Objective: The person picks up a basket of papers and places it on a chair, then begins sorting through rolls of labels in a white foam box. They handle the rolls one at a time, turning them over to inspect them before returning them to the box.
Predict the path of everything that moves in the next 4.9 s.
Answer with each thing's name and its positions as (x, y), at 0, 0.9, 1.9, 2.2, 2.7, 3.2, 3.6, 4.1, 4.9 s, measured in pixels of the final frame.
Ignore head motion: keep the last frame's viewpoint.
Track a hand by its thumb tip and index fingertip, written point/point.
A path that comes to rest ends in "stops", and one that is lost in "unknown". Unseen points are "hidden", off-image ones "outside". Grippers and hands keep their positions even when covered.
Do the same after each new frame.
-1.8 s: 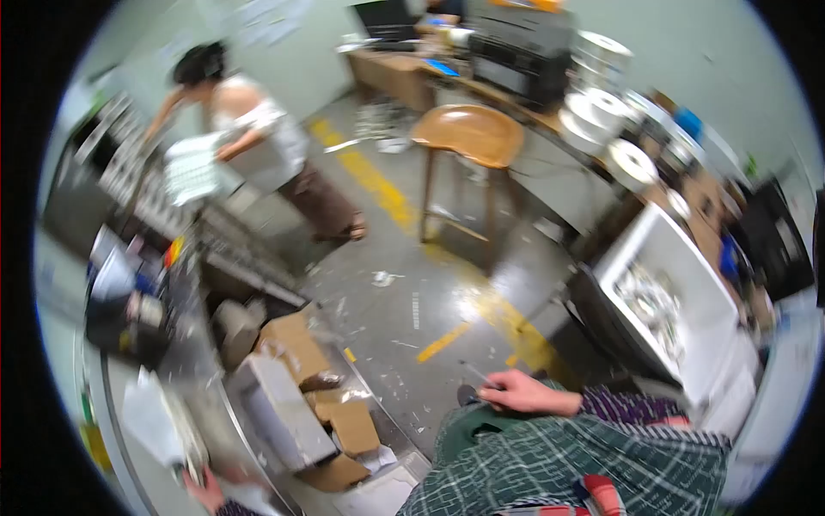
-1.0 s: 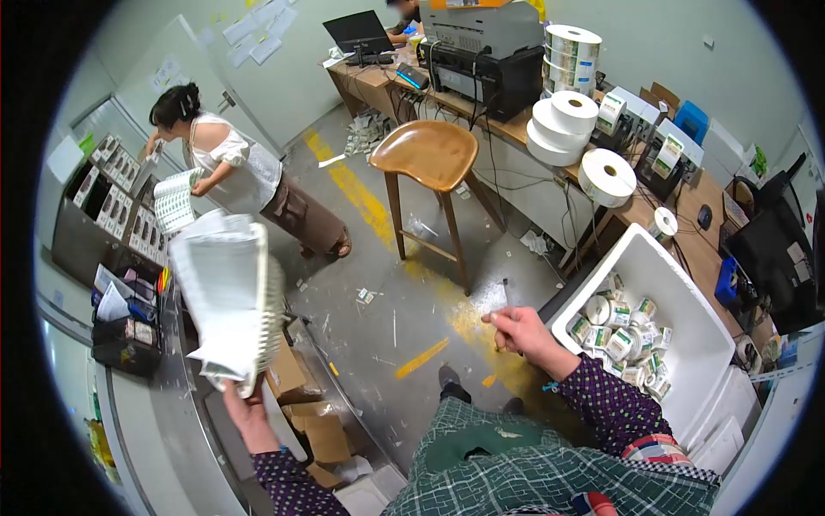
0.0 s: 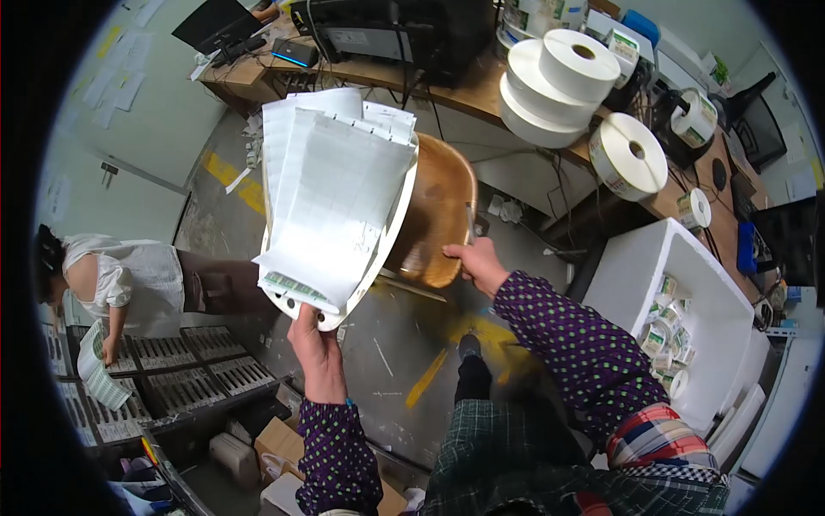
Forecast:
white basket of papers: (338, 206) (507, 218) (511, 218) (523, 223) stops
pen: (469, 224) (504, 270) (530, 273) stops
wooden stool: (432, 213) (562, 266) stops
large loosely wound label roll: hidden hidden (686, 322) (678, 323) (688, 323) (690, 362) (687, 366) (681, 362) (669, 353)
left hand: (310, 295)/(310, 287) (469, 306)/(458, 294) (465, 319)/(461, 304) (530, 345)/(512, 335) (620, 367)/(615, 348) (679, 378)/(681, 344) unknown
right hand: (445, 245)/(449, 252) (528, 254)/(526, 252) (681, 352)/(684, 344) (677, 342)/(690, 327) (686, 340)/(699, 316) (700, 364)/(708, 339) (690, 366)/(697, 340) (691, 362)/(703, 333) (675, 368)/(683, 324)

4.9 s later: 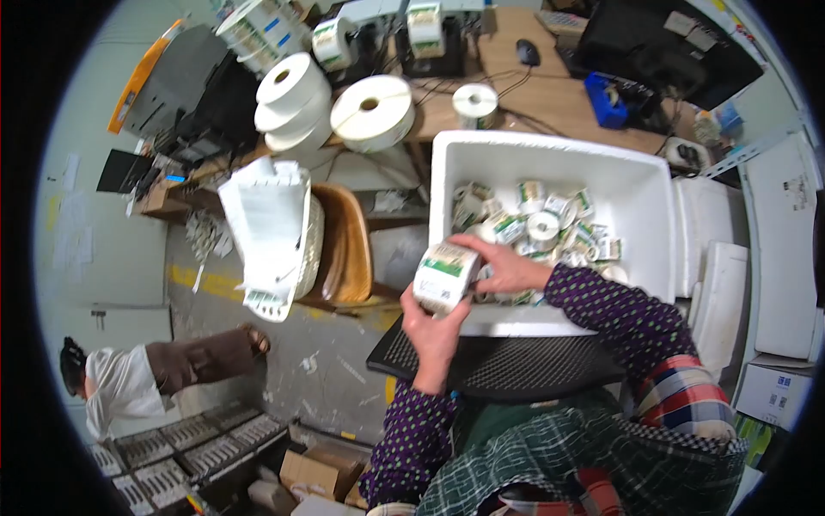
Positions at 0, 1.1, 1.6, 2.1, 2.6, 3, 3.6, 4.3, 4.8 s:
large loosely wound label roll: (445, 276) (534, 136) (557, 114) stops
left hand: (464, 298)/(422, 280) (483, 293)/(452, 272) (494, 300)/(468, 281) (492, 307)/(467, 286) (488, 307)/(466, 285) (490, 309)/(468, 286) (512, 322)/(497, 297) (557, 345)/(554, 319) (555, 349)/(554, 321)
right hand: (472, 289)/(450, 240) (547, 136)/(538, 123) (562, 106)/(579, 98) (480, 121)/(474, 98) (485, 115)/(480, 99) (498, 118)/(488, 93) (573, 215)/(577, 208) (549, 205)/(548, 183) (536, 197)/(525, 183)

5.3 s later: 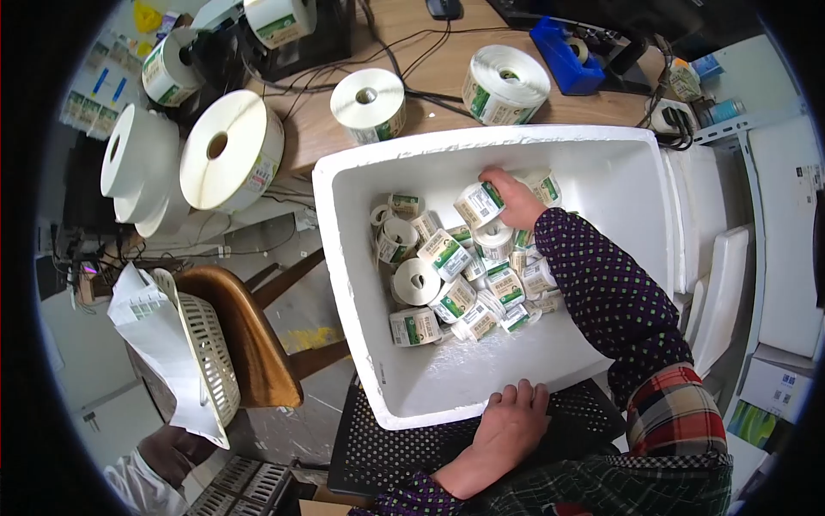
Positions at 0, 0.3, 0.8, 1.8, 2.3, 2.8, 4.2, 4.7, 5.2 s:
small green and white label roll: (480, 204) (483, 210) (450, 204) stops
left hand: (544, 422)/(538, 390) (541, 421)/(537, 388) (540, 416)/(536, 386) (542, 413)/(536, 392) (541, 415)/(536, 389) (540, 411)/(534, 388) (535, 411)/(532, 390) stops
right hand: (496, 205)/(484, 180) (497, 214)/(487, 186) (480, 232)/(473, 208) (454, 241)/(457, 237) (513, 245)/(506, 221) (506, 253)/(497, 232) (552, 275)/(556, 267) (549, 287)/(552, 273) (585, 251)/(584, 242)

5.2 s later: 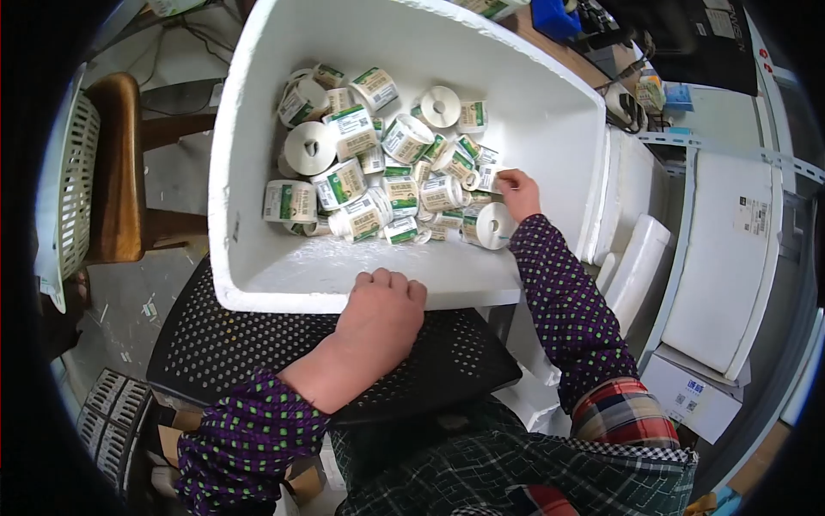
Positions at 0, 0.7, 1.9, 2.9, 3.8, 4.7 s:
large label roll: (490, 226) (490, 226) (484, 214) (475, 224) (470, 243) (476, 225)
left hand: (407, 325)/(403, 297) (403, 329)/(405, 294) (406, 323)/(403, 295) (406, 325)/(404, 295) (429, 297)/(409, 215) (423, 275)/(396, 202)
right hand: (495, 186)/(497, 178) (506, 199)/(506, 182) (487, 220)/(489, 218) (471, 225)/(479, 204) (498, 274)/(468, 204) (499, 246)/(472, 191)

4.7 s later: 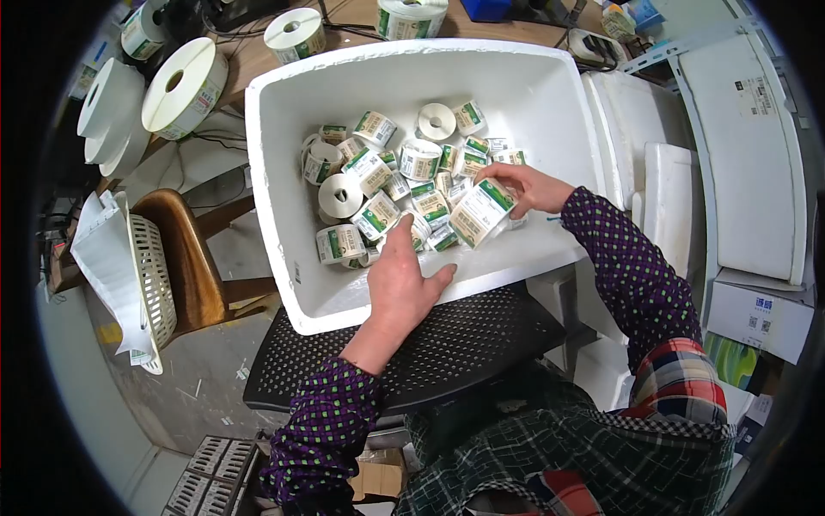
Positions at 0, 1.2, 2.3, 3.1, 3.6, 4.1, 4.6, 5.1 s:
large label roll: (482, 212) (432, 226) (417, 206) (230, 218) (112, 295) (120, 296) (134, 277) (134, 277)
left hand: (448, 267)/(405, 216) (437, 264)/(397, 223) (407, 224)/(391, 211) (224, 240)/(232, 220) (103, 304)/(113, 296) (115, 276)/(108, 277) (480, 350)/(485, 322) (474, 339)/(483, 307)
right hand: (515, 223)/(474, 184) (455, 241)/(412, 199) (427, 211)/(411, 172) (421, 206)/(397, 188) (457, 226)/(449, 227) (462, 244)/(464, 241) (533, 205)/(533, 201) (523, 216)/(519, 213)

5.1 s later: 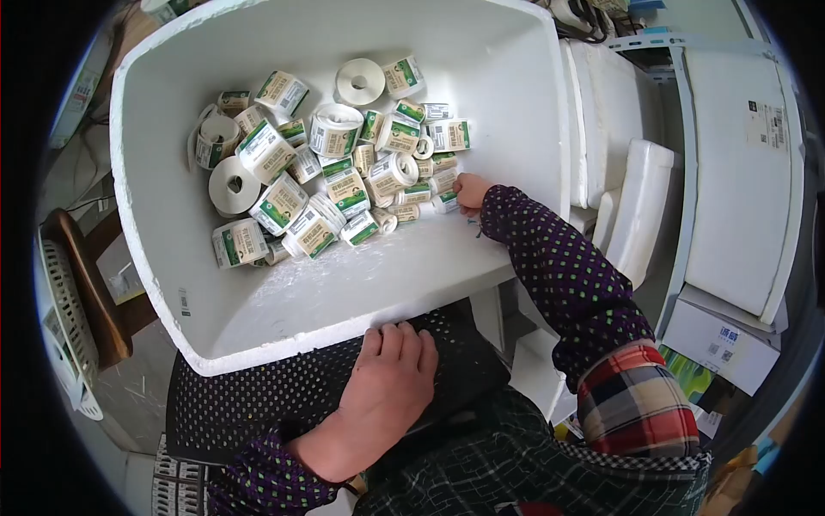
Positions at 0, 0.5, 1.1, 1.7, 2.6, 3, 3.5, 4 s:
right hand: (461, 197)/(455, 193) (451, 187)/(453, 195) (452, 180)/(453, 174) (441, 173)/(446, 180) (443, 174)/(447, 178) (446, 170)/(451, 178) (451, 165)/(458, 166) (446, 157)/(448, 151)

